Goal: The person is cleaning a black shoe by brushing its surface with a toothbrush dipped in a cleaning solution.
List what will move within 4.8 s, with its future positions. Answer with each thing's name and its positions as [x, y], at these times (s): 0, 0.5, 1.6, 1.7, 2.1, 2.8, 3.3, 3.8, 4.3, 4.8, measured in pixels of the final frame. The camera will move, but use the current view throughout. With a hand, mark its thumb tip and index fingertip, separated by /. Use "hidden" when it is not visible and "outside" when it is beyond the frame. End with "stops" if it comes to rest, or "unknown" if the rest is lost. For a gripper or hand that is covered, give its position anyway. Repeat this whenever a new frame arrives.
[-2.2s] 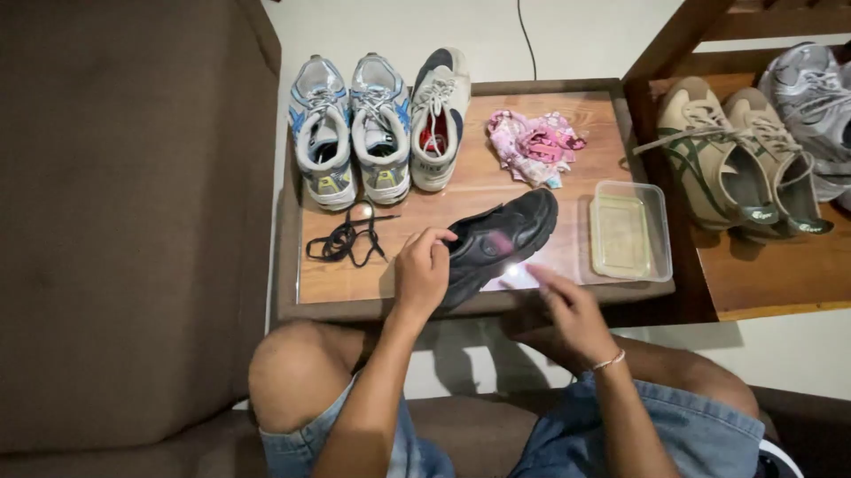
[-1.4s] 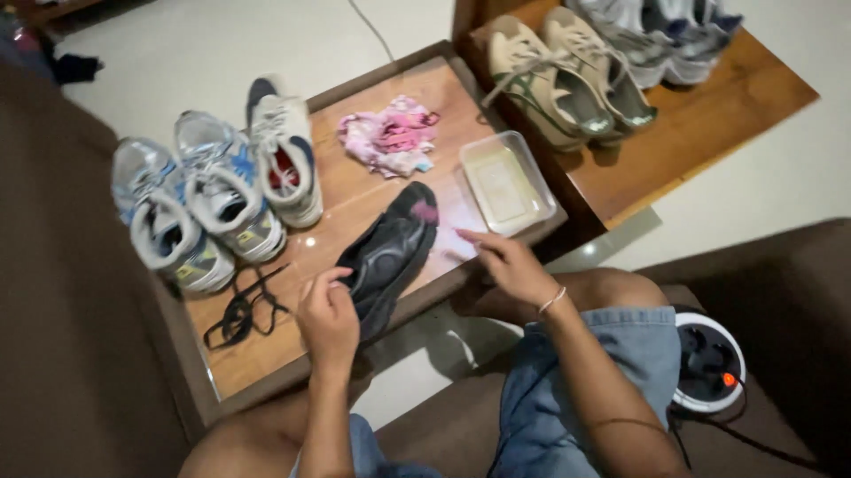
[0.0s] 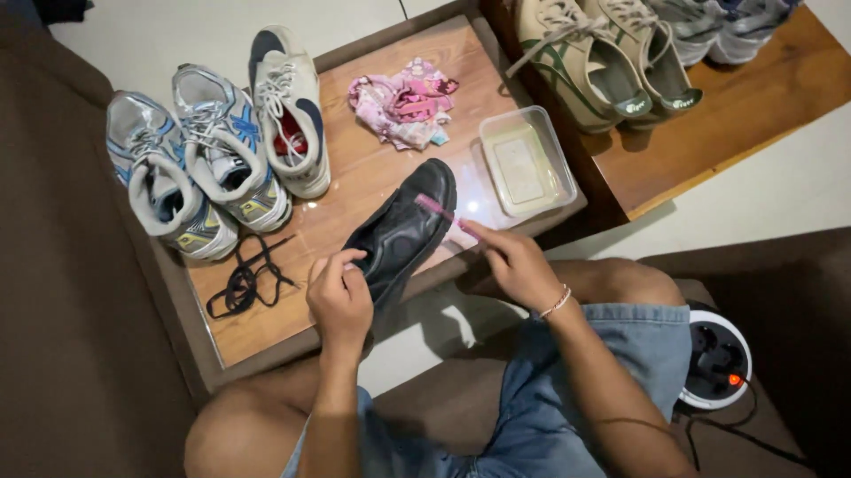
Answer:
pink toothbrush: [449, 216] [550, 174] [437, 241] [446, 219] [448, 221] [444, 224] [435, 251] [454, 210] [461, 201] [464, 197]
left hand: [342, 265]/[364, 256] [328, 257]/[346, 247] [339, 258]/[355, 250] [338, 257]/[356, 249] [341, 260]/[358, 252] [343, 260]/[360, 252] [355, 267]/[360, 241] [355, 281]/[358, 224] [356, 268]/[363, 234] [354, 269]/[363, 236]
right hand: [486, 251]/[461, 223] [559, 215]/[554, 181] [473, 262]/[451, 257] [479, 255]/[458, 235] [479, 253]/[451, 230] [482, 255]/[458, 232] [477, 273]/[448, 253] [487, 251]/[461, 219] [495, 242]/[473, 210] [493, 237]/[472, 206]

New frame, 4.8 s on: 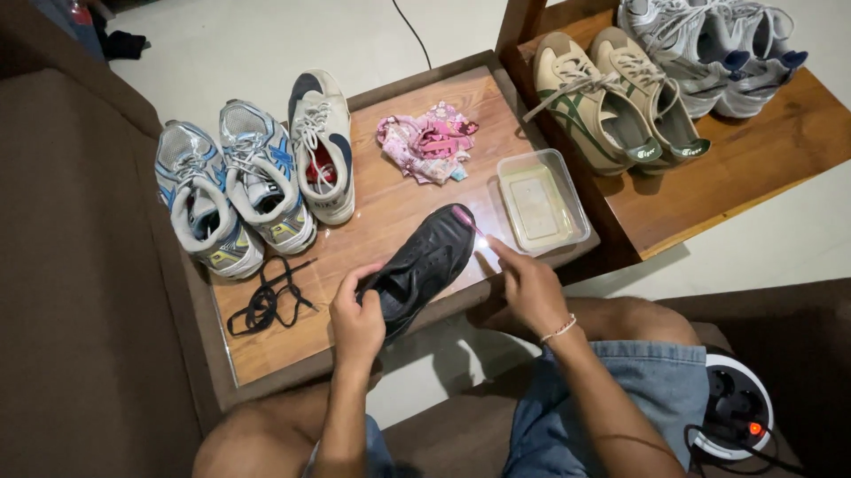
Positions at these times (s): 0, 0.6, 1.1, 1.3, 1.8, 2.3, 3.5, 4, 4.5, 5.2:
pink toothbrush: [479, 231] [475, 237] [478, 237] [464, 254] [465, 254] [520, 211] [478, 240] [483, 235] [469, 255] [485, 233]
right hand: [506, 271]/[486, 240] [502, 272]/[483, 243] [500, 273]/[482, 241] [489, 285]/[468, 254] [490, 281]/[467, 253] [539, 259]/[525, 222] [507, 277]/[486, 249] [514, 274]/[493, 241] [506, 291]/[476, 258] [516, 272]/[493, 240]

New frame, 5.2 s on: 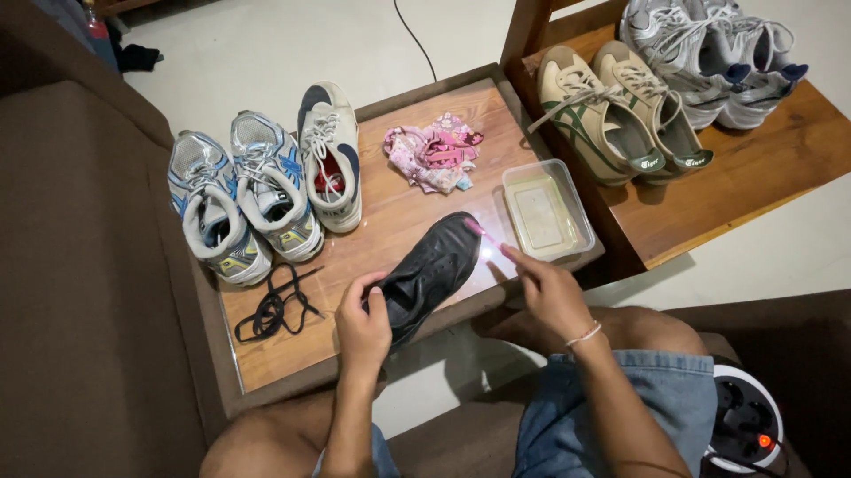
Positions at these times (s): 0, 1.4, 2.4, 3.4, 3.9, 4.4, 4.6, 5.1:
pink toothbrush: [492, 240] [455, 261] [467, 253] [461, 286] [481, 247] [487, 244] [477, 266] [446, 291]
left hand: [373, 289]/[384, 274] [347, 279]/[375, 295] [352, 276]/[374, 292] [350, 276]/[375, 290] [352, 277]/[373, 290] stops
right hand: [523, 279]/[500, 247] [492, 297]/[471, 269] [502, 292]/[479, 264] [497, 310]/[470, 290] [514, 285]/[491, 252] [517, 279]/[498, 250] [510, 289]/[488, 267] [486, 316]/[461, 299]

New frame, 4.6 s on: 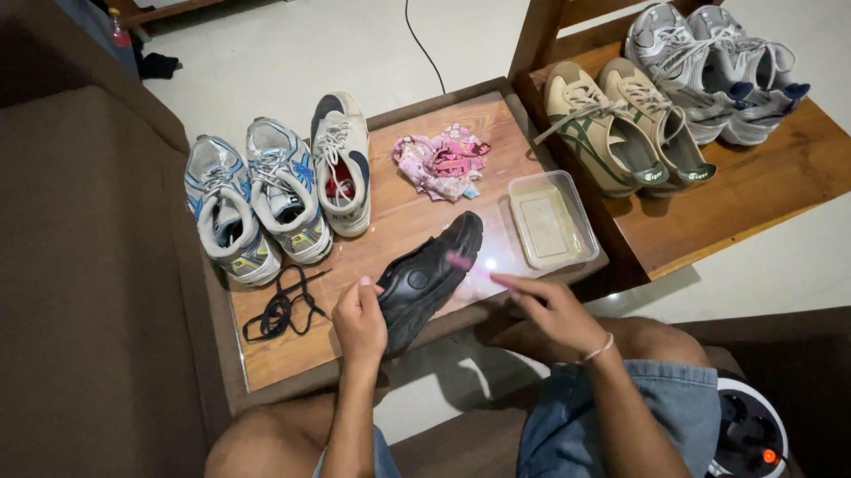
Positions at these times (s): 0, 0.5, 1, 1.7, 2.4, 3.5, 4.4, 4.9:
pink toothbrush: [481, 272] [450, 297] [463, 273] [446, 308] [458, 278] [556, 233] [493, 246] [471, 256]
left hand: [365, 281]/[380, 293] [364, 281]/[379, 293] [364, 283]/[381, 295] [367, 281]/[382, 298] [367, 282]/[380, 297] [369, 281]/[381, 296] [370, 301]/[376, 277] [362, 297]/[386, 291]
right hand: [513, 296]/[491, 274] [489, 322]/[465, 305] [501, 309]/[479, 280] [492, 327]/[461, 307] [496, 310]/[469, 282] [564, 279]/[560, 239] [518, 284]/[505, 253] [495, 293]/[480, 263]

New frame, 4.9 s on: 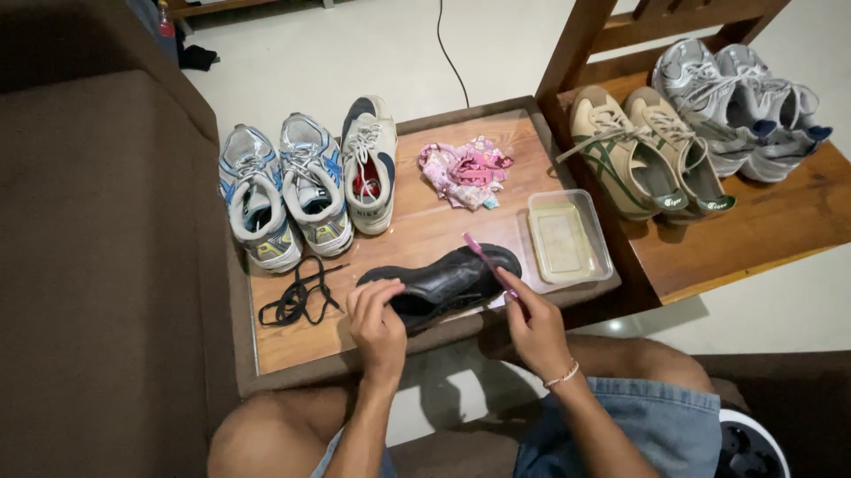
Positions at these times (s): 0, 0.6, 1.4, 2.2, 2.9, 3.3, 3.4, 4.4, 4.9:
pink toothbrush: [488, 263] [482, 273] [503, 263] [485, 282] [493, 271] [484, 271] [451, 309] [528, 264] [569, 254]
left hand: [381, 291]/[404, 288] [396, 296]/[414, 281] [395, 302]/[413, 283] [397, 302]/[412, 282] [397, 303]/[411, 283] [397, 305]/[412, 285] [399, 308]/[409, 285] [398, 302]/[412, 282] [400, 298]/[412, 280]
right hand: [508, 300]/[497, 270] [518, 313]/[499, 283] [534, 312]/[519, 278] [516, 324]/[499, 299] [524, 315]/[509, 291] [513, 321]/[494, 290] [490, 333]/[464, 308] [545, 303]/[533, 273] [580, 294]/[578, 261]

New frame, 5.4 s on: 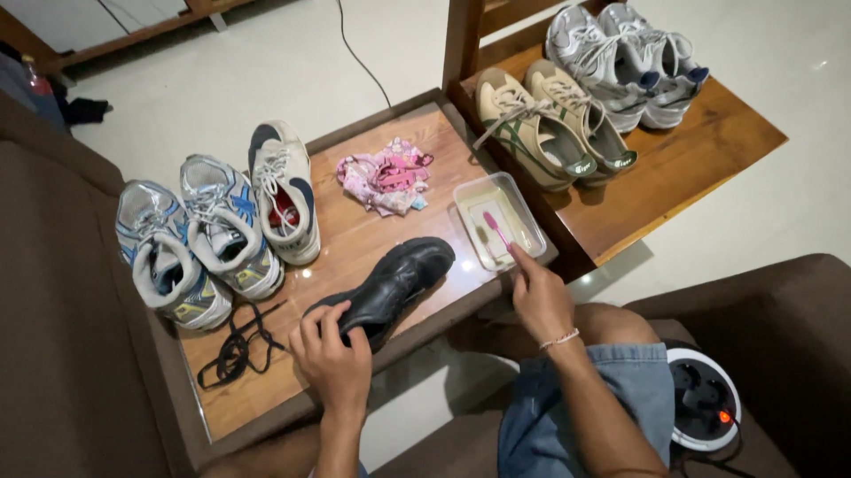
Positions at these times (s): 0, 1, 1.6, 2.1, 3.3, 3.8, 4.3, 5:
black shoe: [388, 289] [382, 292] [381, 293] [381, 293] [375, 300] [364, 285] [368, 284] [374, 284]
pink toothbrush: [501, 236] [426, 288] [425, 289] [404, 320] [422, 283] [510, 235] [506, 237] [406, 287]
left hand: [338, 329]/[347, 306] [336, 324]/[347, 306] [338, 330]/[345, 307] [336, 332]/[346, 310] [325, 355]/[321, 342] [363, 340]/[299, 329] [363, 339]/[299, 325] [352, 333]/[305, 320]
right hand: [522, 275]/[510, 245] [472, 314]/[437, 293] [471, 319]/[448, 298] [450, 340]/[420, 323] [469, 315]/[439, 287] [519, 274]/[517, 239] [517, 276]/[512, 242] [441, 323]/[424, 310]

